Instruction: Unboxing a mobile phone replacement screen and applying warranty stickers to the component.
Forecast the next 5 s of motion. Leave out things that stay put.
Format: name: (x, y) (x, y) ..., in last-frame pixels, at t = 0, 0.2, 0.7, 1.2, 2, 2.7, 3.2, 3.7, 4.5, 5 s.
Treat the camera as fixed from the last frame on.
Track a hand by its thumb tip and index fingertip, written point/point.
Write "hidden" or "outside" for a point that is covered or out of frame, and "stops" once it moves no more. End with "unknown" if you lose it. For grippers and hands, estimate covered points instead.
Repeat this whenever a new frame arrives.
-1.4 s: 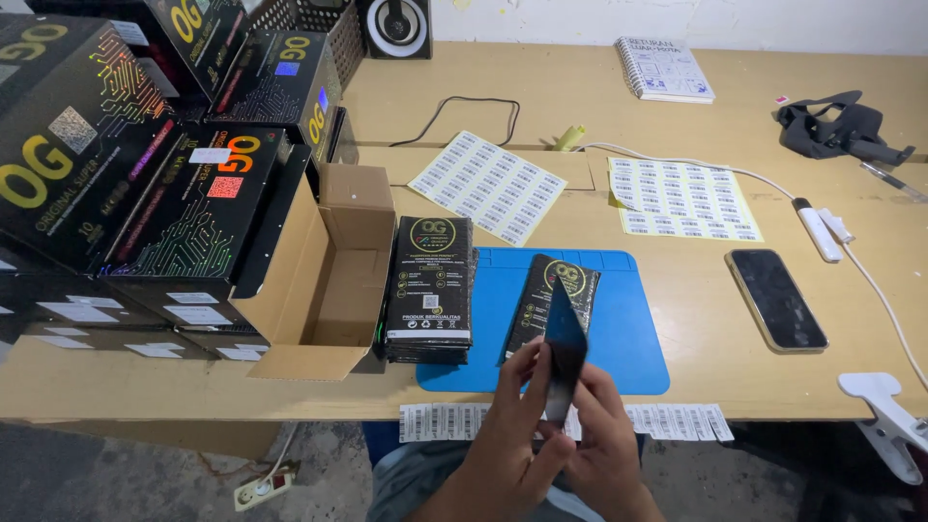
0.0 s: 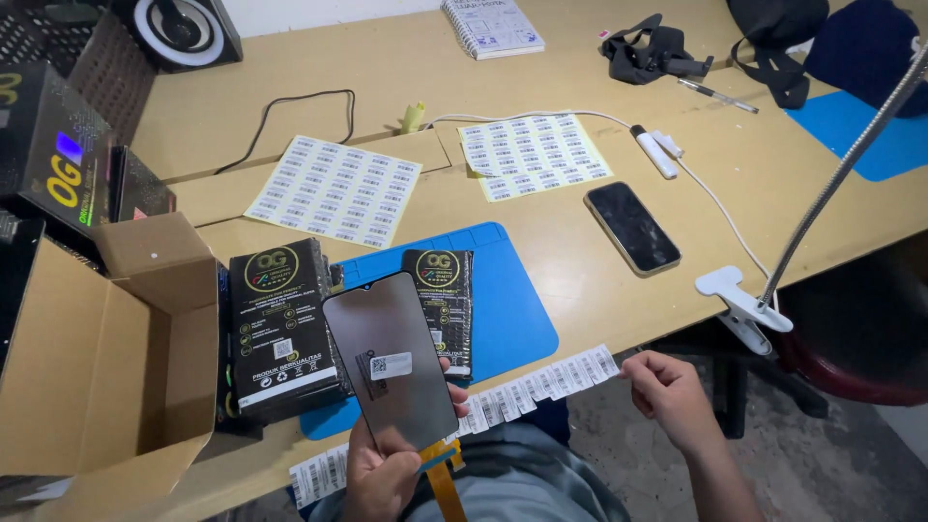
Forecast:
phone replacement screen with orange flex cable: (390, 365) (389, 367) (398, 371) (411, 374) (429, 371) (421, 374) (406, 379) (425, 392) (344, 375) (379, 380)
small white barcode sticker: (609, 361) (606, 362) (604, 363) (624, 355) (423, 360) (417, 361) (399, 358) (425, 371) (331, 356) (379, 367)
left hand: (418, 464)/(436, 384) (416, 468)/(435, 418) (420, 462)/(432, 372) (426, 467)/(446, 381) (446, 440)/(440, 373) (437, 444)/(441, 380) (437, 436)/(444, 384) (439, 478)/(451, 404) (379, 437)/(386, 360) (403, 454)/(416, 363)
right hand: (627, 363)/(623, 385) (613, 365)/(611, 389) (610, 368)/(598, 380) (628, 355)/(617, 362) (427, 353)/(447, 354) (413, 363)/(455, 360) (438, 331)/(470, 300) (455, 356)/(477, 263) (526, 466)/(492, 450) (615, 431)/(516, 410)

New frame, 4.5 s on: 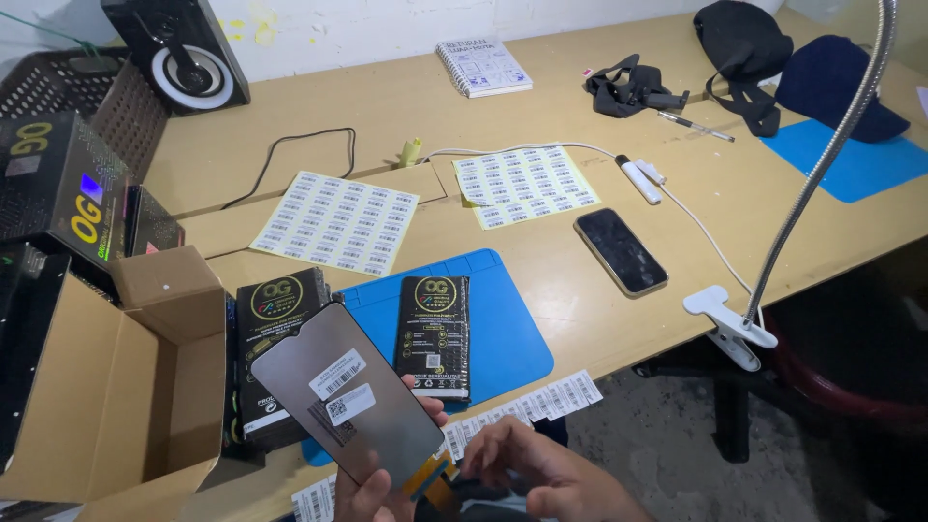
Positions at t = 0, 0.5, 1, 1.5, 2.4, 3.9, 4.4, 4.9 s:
phone replacement screen with orange flex cable: (348, 394) (382, 398) (528, 403) (536, 394) (561, 381) (598, 380) (627, 359) (590, 370)
black OG bubble pouch: (432, 338) (432, 338) (432, 338) (432, 338) (432, 338) (456, 389) (461, 455) (482, 458)
small white barcode sticker: (336, 374) (382, 383) hidden hidden hidden hidden hidden hidden
left hand: (383, 453)/(388, 380) (407, 468)/(417, 382) (514, 455)/(497, 395) (519, 468)/(492, 379) (482, 426)/(482, 382) (467, 454)/(424, 361) (455, 493)/(437, 416) (502, 493)/(463, 415)
right hand: (525, 477)/(493, 465) (610, 441)/(515, 425) (516, 463)/(504, 396) (527, 431)/(520, 416) (551, 416)/(538, 400) (592, 411)/(590, 383) (622, 398)/(611, 372) (572, 410)/(557, 406)

